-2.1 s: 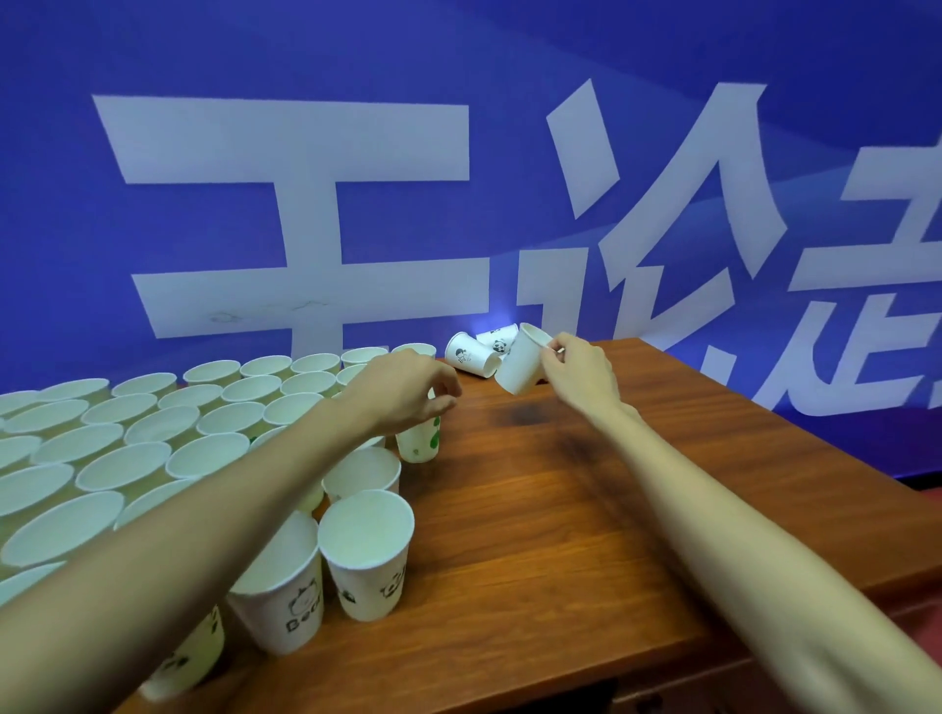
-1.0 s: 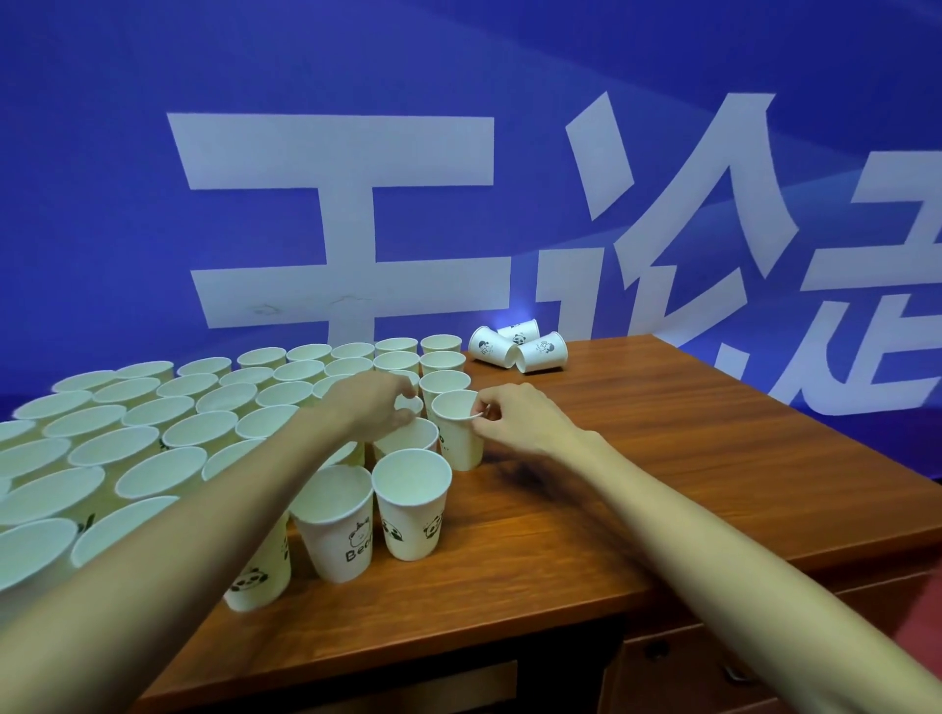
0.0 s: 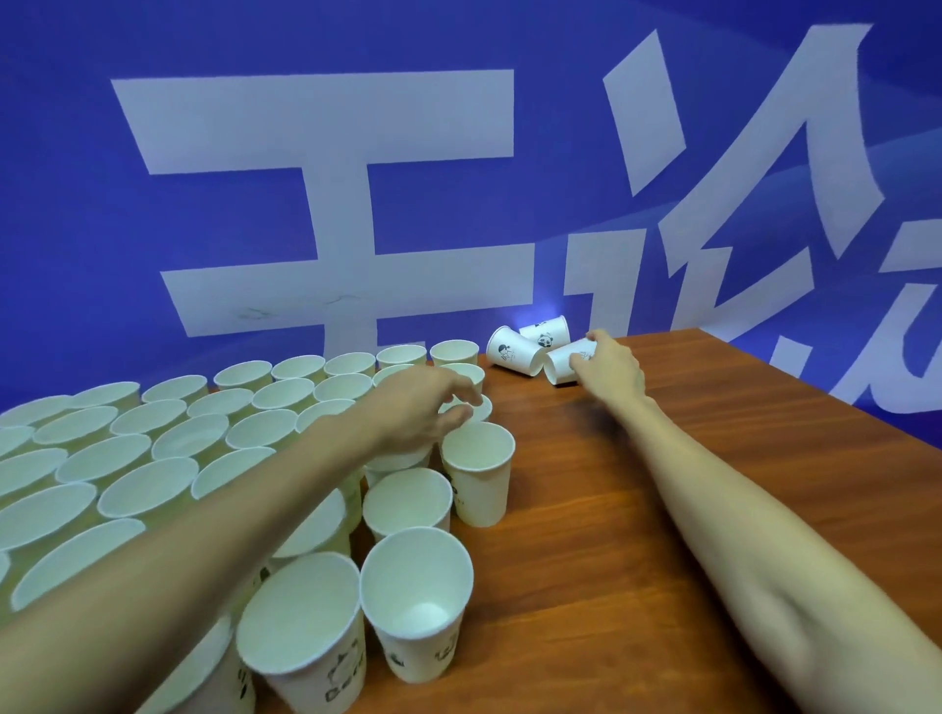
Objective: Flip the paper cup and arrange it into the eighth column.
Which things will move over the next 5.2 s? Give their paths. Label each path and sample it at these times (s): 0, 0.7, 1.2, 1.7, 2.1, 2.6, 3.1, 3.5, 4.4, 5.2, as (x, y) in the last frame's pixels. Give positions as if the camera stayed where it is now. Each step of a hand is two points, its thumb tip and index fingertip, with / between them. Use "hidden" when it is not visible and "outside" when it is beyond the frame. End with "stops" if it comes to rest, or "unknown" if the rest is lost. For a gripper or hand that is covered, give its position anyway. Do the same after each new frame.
white printed paper cup: (568, 362) (567, 362) (571, 347) (565, 394) (585, 451) (538, 519) (508, 530) (504, 517) stops
left hand: (474, 403)/(485, 395) (464, 400)/(476, 392) (466, 399)/(477, 390) (472, 472)/(482, 468) (459, 514)/(468, 505) (443, 518)/(455, 512) (437, 506)/(453, 498) (434, 465)/(447, 456) (434, 394)/(447, 386) (442, 391)/(456, 384)
right hand: (579, 358)/(590, 337) (596, 362)/(585, 364) (590, 337)/(588, 345) (602, 399)/(595, 403) (623, 454)/(621, 454) (572, 516)/(569, 513) (544, 512)/(522, 489) (579, 412)/(559, 406) (505, 359)/(525, 338) (530, 370)/(553, 348)

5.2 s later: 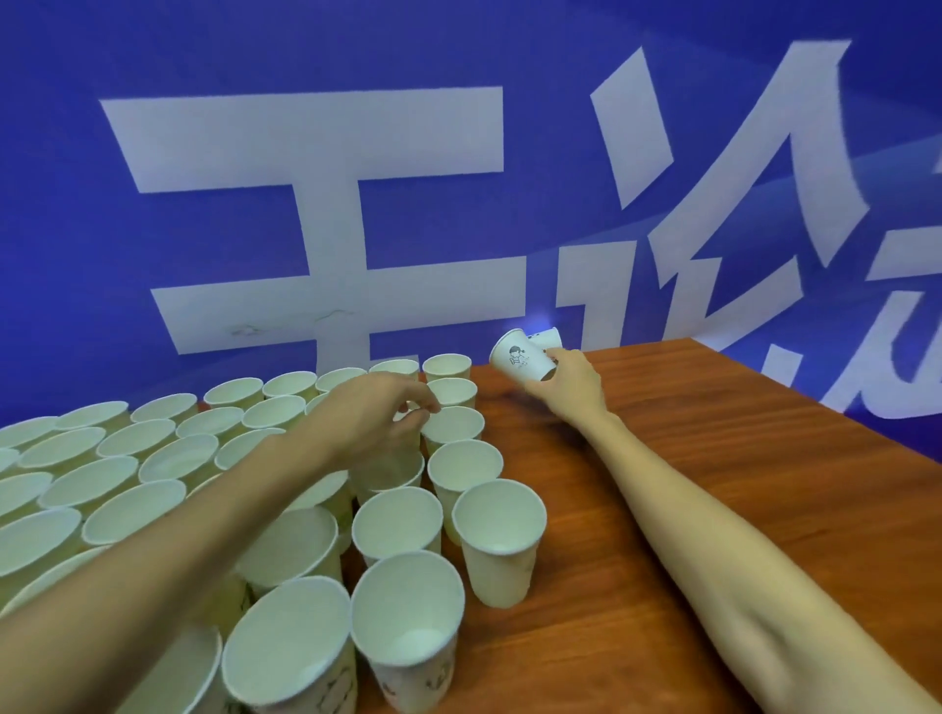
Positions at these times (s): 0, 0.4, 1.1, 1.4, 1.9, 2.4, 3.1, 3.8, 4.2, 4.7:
paper cup with cartoon figure: (523, 358) (579, 375) (601, 555) (581, 596) (530, 606) (530, 598) stops
paper cup with panda print: (546, 340) (546, 340) (546, 340) (546, 340) (546, 340) (546, 340) (546, 340) (536, 347) (515, 333) (497, 349)
left hand: (433, 407)/(447, 399) (463, 426)/(473, 413) (439, 586)/(449, 581) (438, 589)/(454, 579) (451, 563)/(460, 556) (440, 470)/(451, 470) (444, 403)/(453, 399) (451, 393)/(454, 379) (454, 395)/(457, 388) (449, 394)/(453, 395)
right hand: (522, 384)/(545, 360) (564, 411)/(592, 379) (599, 646)/(601, 555) (576, 705)/(578, 599) outside/(532, 614) (609, 548)/(574, 479) (546, 395)/(545, 389) (547, 357)/(553, 349) (536, 339)/(531, 344) (516, 351)/(515, 349)

